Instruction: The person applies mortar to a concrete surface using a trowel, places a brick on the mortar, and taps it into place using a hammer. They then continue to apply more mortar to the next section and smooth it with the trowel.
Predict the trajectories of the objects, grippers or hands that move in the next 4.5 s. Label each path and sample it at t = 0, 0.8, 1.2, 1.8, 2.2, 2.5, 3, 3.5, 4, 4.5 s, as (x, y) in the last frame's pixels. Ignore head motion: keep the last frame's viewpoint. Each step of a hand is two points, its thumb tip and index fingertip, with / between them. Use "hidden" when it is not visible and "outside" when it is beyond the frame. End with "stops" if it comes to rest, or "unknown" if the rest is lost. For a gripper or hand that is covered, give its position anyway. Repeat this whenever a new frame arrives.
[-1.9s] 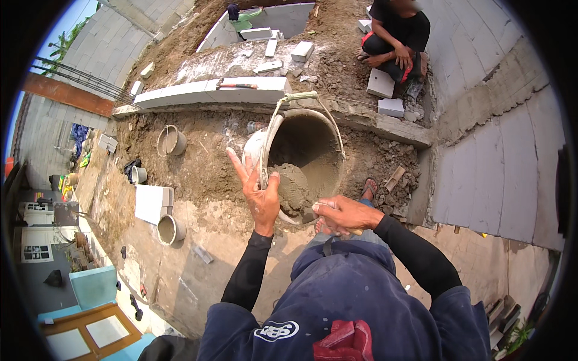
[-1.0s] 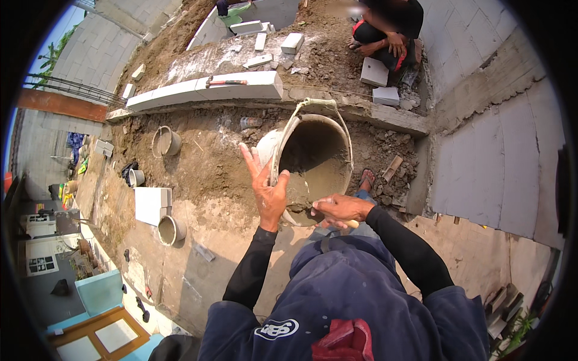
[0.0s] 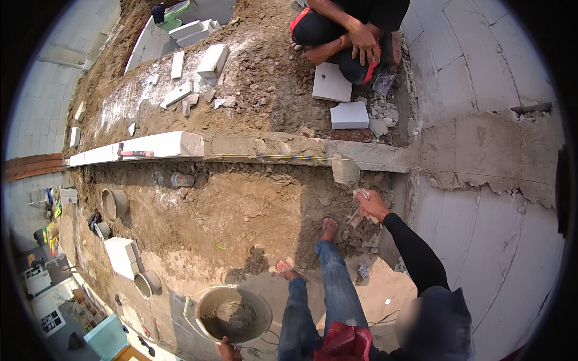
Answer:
white plastic mortar bucket: (233, 315) (246, 293) (243, 304) (245, 315) (236, 298) (223, 306) (193, 320) (190, 320) (194, 333) (186, 324)
trowel with wooden handle: (353, 185) (354, 152) (346, 183) (326, 178) (280, 282) (214, 299) (202, 319) (205, 293) (215, 320) (197, 305)
left hand: (223, 339)/(216, 336) (234, 321)/(229, 319) (233, 329)/(230, 327) (238, 339)/(234, 337) (232, 325)/(224, 317) (212, 330)/(204, 317) (190, 342)/(172, 328) (185, 339)/(164, 321) (185, 347)/(164, 332) (177, 340)/(159, 325)
right hand: (355, 192)/(356, 197) (360, 165)/(364, 160) (350, 186)/(346, 192) (329, 181)/(327, 190) (289, 299)/(296, 291) (232, 311)/(230, 302) (221, 324)/(217, 317) (219, 307)/(224, 302) (217, 327)/(227, 323) (211, 318)/(217, 312)

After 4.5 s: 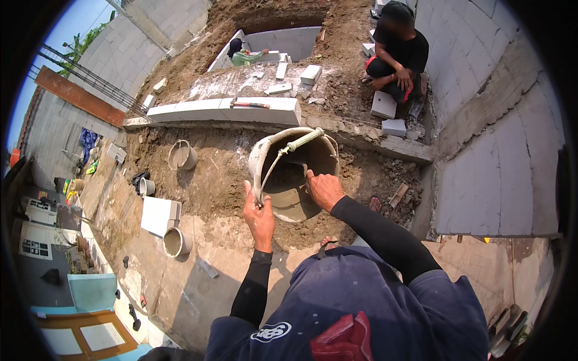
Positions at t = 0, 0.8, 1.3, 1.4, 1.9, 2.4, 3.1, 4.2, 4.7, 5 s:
white plastic mortar bucket: (294, 173) (297, 186) (284, 207) (290, 200) (293, 176) (304, 201) (285, 245) (302, 257) (295, 253) (315, 247)
trowel with wooden handle: (303, 169) (313, 182) (301, 234) (306, 230) (288, 199) (371, 192) (371, 169) (369, 193) (426, 254) (410, 294)
left hand: (267, 198)/(254, 184) (281, 214)/(268, 199) (275, 234)/(269, 217) (278, 229)/(273, 211) (272, 205)/(257, 192) (288, 217)/(276, 211) (273, 258)/(264, 260) (294, 277)/(288, 278) (292, 270)/(285, 273) (303, 262)/(297, 259)
right hand: (307, 185)/(314, 180) (315, 195)/(318, 192) (296, 233)/(304, 238) (298, 226)/(302, 230) (294, 202)/(289, 213) (374, 198)/(366, 203) (366, 168)/(363, 171) (371, 196)/(370, 204) (426, 256)/(427, 263) (409, 301)/(410, 305)

